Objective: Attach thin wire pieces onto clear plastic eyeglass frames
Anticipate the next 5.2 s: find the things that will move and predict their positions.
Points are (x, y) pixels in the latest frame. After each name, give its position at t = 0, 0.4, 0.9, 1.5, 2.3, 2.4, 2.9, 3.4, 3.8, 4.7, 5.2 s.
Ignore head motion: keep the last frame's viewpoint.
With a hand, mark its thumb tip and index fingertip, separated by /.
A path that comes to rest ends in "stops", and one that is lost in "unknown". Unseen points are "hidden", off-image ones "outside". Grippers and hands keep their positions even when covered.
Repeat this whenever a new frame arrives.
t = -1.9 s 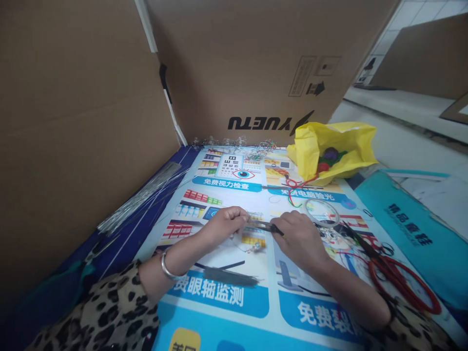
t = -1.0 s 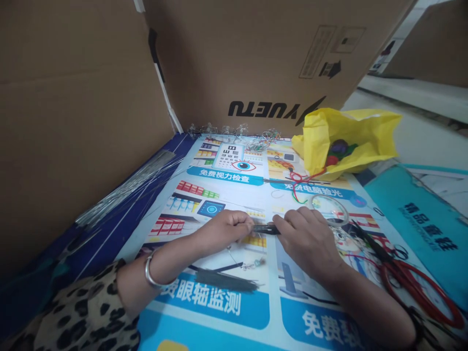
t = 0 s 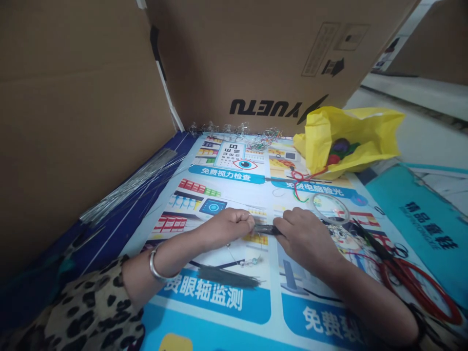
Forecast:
small black pliers: (273, 229) (273, 232) (272, 233) (272, 233) (275, 236) (275, 236) (274, 235) (273, 236) (273, 238) (276, 242) (276, 243)
left hand: (254, 226)/(249, 235) (253, 228)/(245, 236) (253, 228)/(247, 235) (254, 228)/(246, 237) (251, 228)/(250, 235) (250, 229)/(250, 236) (251, 231)/(248, 237) (250, 234)/(247, 239) stops
right hand: (279, 229)/(280, 232) (281, 229)/(282, 233) (275, 235)/(279, 236) (279, 233)/(281, 235) (270, 239)/(283, 249) (270, 240)/(284, 251) (279, 237)/(281, 237) (282, 237)/(282, 238) (277, 242)/(284, 244) (270, 245)/(285, 257) (270, 247)/(283, 253)

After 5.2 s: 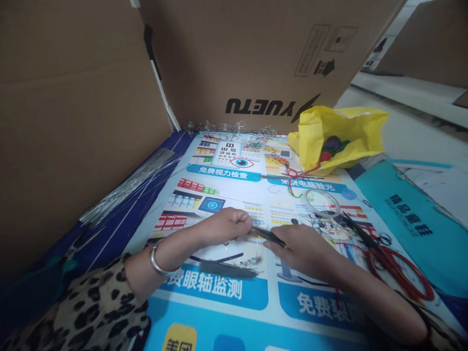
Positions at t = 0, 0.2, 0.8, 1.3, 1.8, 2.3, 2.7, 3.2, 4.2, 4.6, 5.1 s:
right hand: (267, 241)/(279, 246) (270, 238)/(278, 240) (274, 236)/(278, 237) (275, 236)/(278, 236) (278, 237)/(279, 238) (274, 237)/(277, 236) (274, 237)/(278, 237) (272, 238)/(277, 238) (272, 236)/(276, 237) (271, 237)/(276, 238) (264, 236)/(282, 249)

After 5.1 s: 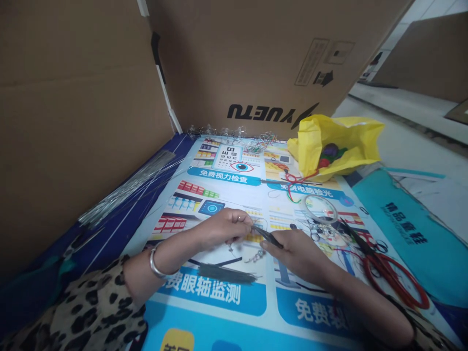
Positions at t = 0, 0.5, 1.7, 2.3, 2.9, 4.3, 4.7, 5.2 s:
small black pliers: (271, 238) (273, 237) (271, 237) (269, 239) (284, 233) (286, 230) (283, 227) (282, 223)
thin wire piece with clear beads: (251, 234) (251, 234) (249, 237) (249, 239) (249, 231) (259, 235) (260, 236) (252, 223)
left hand: (251, 230)/(250, 234) (254, 230)/(253, 233) (252, 233)/(249, 237) (248, 235)/(248, 240) (248, 224)/(247, 230) (252, 228)/(258, 233) (258, 233)/(260, 239) (247, 209)/(245, 215)
right hand: (263, 241)/(280, 253) (264, 244)/(284, 253) (276, 239)/(280, 241) (273, 241)/(279, 244) (274, 235)/(282, 240) (271, 233)/(272, 241) (270, 232)/(275, 242) (269, 230)/(269, 232)

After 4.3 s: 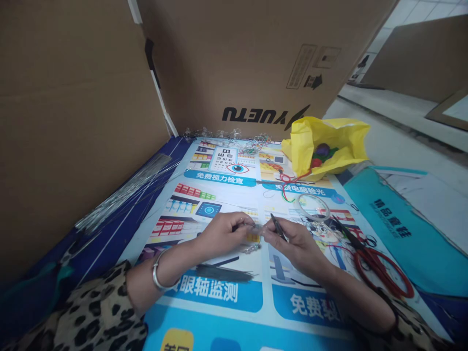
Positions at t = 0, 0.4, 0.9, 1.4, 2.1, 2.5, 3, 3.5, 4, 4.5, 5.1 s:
small black pliers: (279, 228) (277, 226) (276, 222) (276, 221) (279, 219) (276, 220) (273, 224) (272, 218) (266, 221) (265, 228) (264, 232)
thin wire piece with clear beads: (254, 234) (255, 235) (247, 223) (253, 232) (256, 233) (254, 234) (256, 242) (255, 234) (251, 234) (248, 230) (246, 232)
left hand: (248, 227)/(254, 232) (253, 233)/(255, 238) (242, 209)/(240, 216) (251, 219)/(247, 227) (255, 222)/(251, 232) (251, 219)/(248, 228) (261, 230)/(255, 231) (256, 223)/(250, 231) (253, 220)/(247, 226) (249, 217)/(249, 219) (247, 217)/(252, 219)
right hand: (265, 232)/(267, 239) (264, 231)/(269, 241) (264, 229)/(264, 231) (263, 230)/(265, 234) (265, 228)/(267, 230) (261, 230)/(264, 232) (260, 238)/(261, 238) (259, 230)/(261, 232) (256, 232)/(259, 238) (256, 237)/(260, 244) (254, 239)/(259, 247)

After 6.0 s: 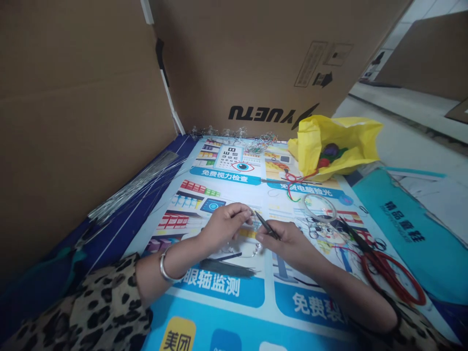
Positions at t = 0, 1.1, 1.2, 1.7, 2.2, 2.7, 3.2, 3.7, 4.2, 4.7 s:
left hand: (251, 212)/(254, 218) (254, 214)/(255, 223) (253, 214)/(255, 224) (260, 226)/(257, 228) (254, 218)/(252, 220) (255, 220)/(254, 222) (253, 214)/(252, 219) (249, 210)/(249, 214) (249, 215)/(251, 219) (249, 217)/(253, 221)
right hand: (259, 234)/(262, 244) (262, 231)/(260, 230) (262, 231)/(259, 228) (262, 232)/(260, 233) (259, 234)/(260, 234) (259, 235)/(264, 243) (259, 236)/(265, 245) (266, 233)/(269, 236) stops

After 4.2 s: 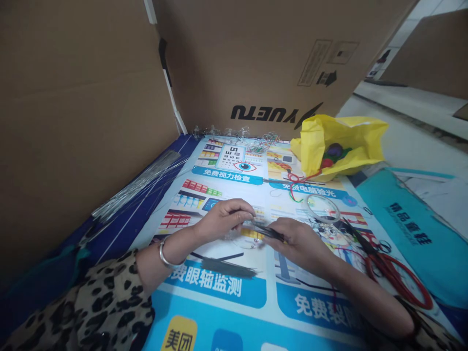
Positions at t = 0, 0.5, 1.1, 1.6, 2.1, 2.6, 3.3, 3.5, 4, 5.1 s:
small black pliers: (271, 232) (271, 234) (270, 233) (271, 232) (271, 234) (270, 245) (269, 240) (271, 234) (271, 235) (253, 266)
thin wire piece with clear beads: (249, 227) (250, 229) (249, 230) (251, 230) (249, 232) (252, 248) (249, 241) (247, 234) (249, 233) (245, 230)
left hand: (251, 215)/(253, 220) (251, 217)/(255, 221) (252, 219)/(255, 222) (254, 223)/(251, 222) (255, 219)/(253, 225) (257, 230)/(256, 237) (257, 225)/(253, 233) (254, 217)/(251, 226) (255, 220)/(255, 228) (245, 216)/(246, 223)
right hand: (266, 238)/(268, 239) (267, 238)/(271, 238) (265, 237)/(275, 243) (265, 237)/(281, 247) (265, 241)/(276, 249) (264, 253)/(259, 253) (263, 247)/(258, 244) (266, 240)/(272, 244) (265, 239)/(271, 243) (250, 270)/(253, 272)

